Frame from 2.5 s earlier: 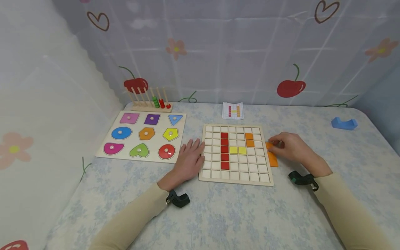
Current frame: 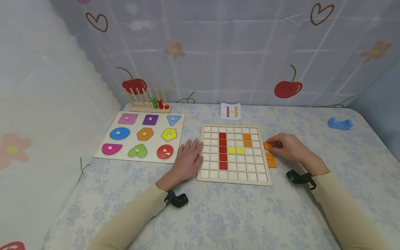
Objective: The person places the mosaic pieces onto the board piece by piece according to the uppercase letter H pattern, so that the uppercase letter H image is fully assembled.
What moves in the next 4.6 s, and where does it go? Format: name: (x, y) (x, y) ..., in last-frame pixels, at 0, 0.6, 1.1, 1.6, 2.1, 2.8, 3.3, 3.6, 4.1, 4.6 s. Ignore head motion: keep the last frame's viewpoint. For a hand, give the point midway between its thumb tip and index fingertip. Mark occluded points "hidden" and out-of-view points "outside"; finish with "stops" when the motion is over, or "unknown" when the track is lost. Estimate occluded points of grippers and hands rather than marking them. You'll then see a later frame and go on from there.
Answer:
orange square mosaic tile: (267, 146) (266, 145) (256, 149) (250, 150) stops
right hand: (269, 147) (267, 147) (258, 150) (252, 150) stops

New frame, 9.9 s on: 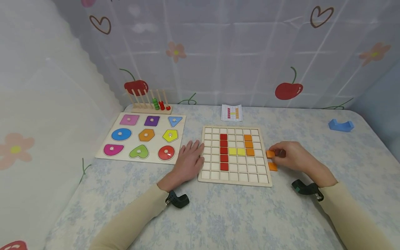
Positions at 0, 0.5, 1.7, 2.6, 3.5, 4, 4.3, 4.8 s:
orange square mosaic tile: (270, 154) (266, 155) (253, 159) stops
right hand: (272, 156) (268, 157) (255, 161) (254, 161) (255, 161) (255, 161) (255, 161) (261, 161)

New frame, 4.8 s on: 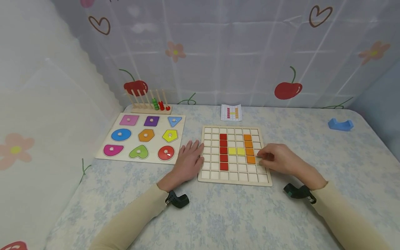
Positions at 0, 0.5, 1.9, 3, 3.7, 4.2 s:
right hand: (261, 160) (269, 162) (273, 166) stops

